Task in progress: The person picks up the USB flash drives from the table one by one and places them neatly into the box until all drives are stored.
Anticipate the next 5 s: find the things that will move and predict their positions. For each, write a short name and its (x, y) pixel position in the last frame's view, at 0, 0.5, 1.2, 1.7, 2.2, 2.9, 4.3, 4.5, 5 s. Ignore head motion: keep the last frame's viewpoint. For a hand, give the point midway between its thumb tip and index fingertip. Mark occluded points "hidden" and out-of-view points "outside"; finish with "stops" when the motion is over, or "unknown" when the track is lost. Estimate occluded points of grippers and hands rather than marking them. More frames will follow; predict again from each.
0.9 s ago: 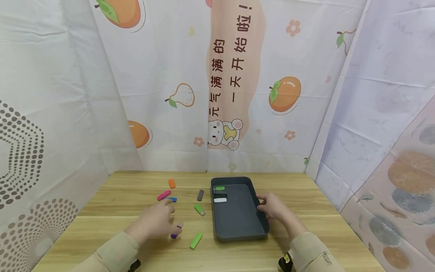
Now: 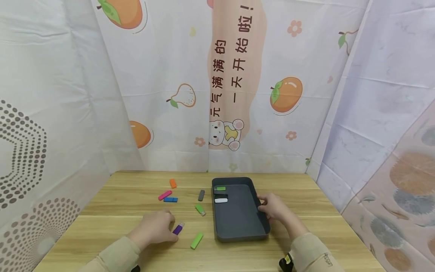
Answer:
purple USB flash drive: (178, 230) (177, 228) (177, 227) (177, 225) (177, 215) (186, 208) (210, 192) (213, 192) (221, 190)
left hand: (172, 235) (171, 235) (169, 235) (169, 231) (172, 221) (180, 213) (205, 197) (208, 197) (216, 195)

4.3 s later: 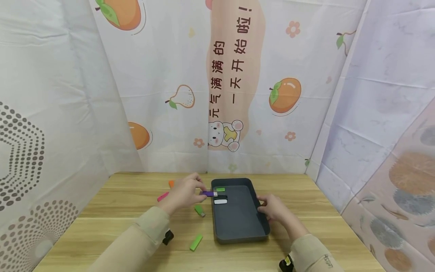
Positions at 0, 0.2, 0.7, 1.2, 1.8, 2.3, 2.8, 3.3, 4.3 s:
purple USB flash drive: (209, 193) (212, 194) (220, 191) (222, 195) (222, 202) (221, 205) stops
left hand: (204, 198) (207, 198) (215, 196) (217, 199) (217, 206) (216, 209) (215, 209) (214, 208) (209, 189)

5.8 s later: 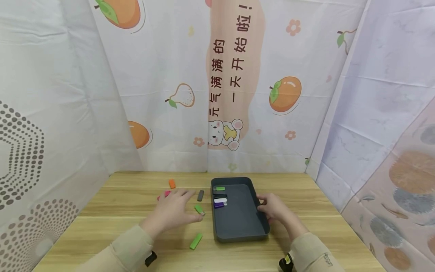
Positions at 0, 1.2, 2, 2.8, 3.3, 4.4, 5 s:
lime green capped USB flash drive: (196, 241) (196, 239) (196, 239) (195, 239) (195, 239) (198, 226) (207, 203)
left hand: (197, 207) (195, 243) (190, 246) (189, 246) (189, 247) (190, 231) (201, 210)

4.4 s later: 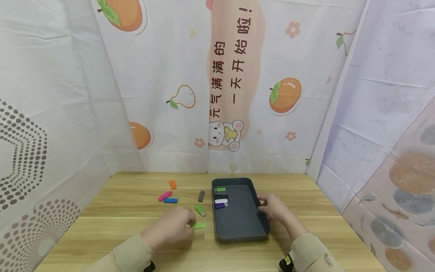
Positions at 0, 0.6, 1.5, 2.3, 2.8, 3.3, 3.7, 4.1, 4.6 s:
lime green capped USB flash drive: (198, 226) (208, 204) (226, 183) (234, 169) (236, 178) (235, 185) (234, 188) stops
left hand: (191, 231) (202, 211) (220, 186) (231, 173) (231, 180) (226, 187) stops

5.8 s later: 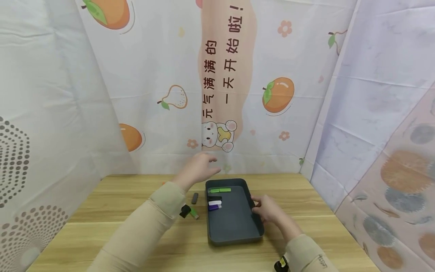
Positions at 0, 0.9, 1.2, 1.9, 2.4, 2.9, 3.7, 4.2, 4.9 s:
left hand: (217, 166) (188, 171) (179, 172) (161, 173) (154, 177) (153, 186) (150, 203) stops

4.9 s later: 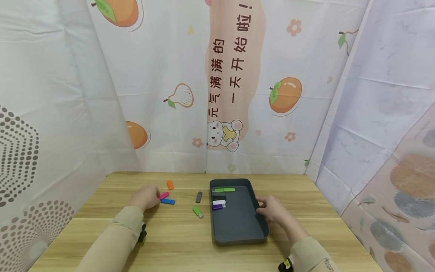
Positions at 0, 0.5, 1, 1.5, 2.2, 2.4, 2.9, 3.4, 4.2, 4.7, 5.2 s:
pink USB flash drive: (163, 196) (163, 196) (162, 196) (161, 194) (163, 187) (166, 185) (171, 182) (179, 181) (192, 181) (202, 180) (212, 180)
left hand: (154, 204) (153, 205) (153, 205) (153, 203) (160, 196) (162, 193) (165, 189) (172, 187) (185, 186) (197, 186) (207, 185)

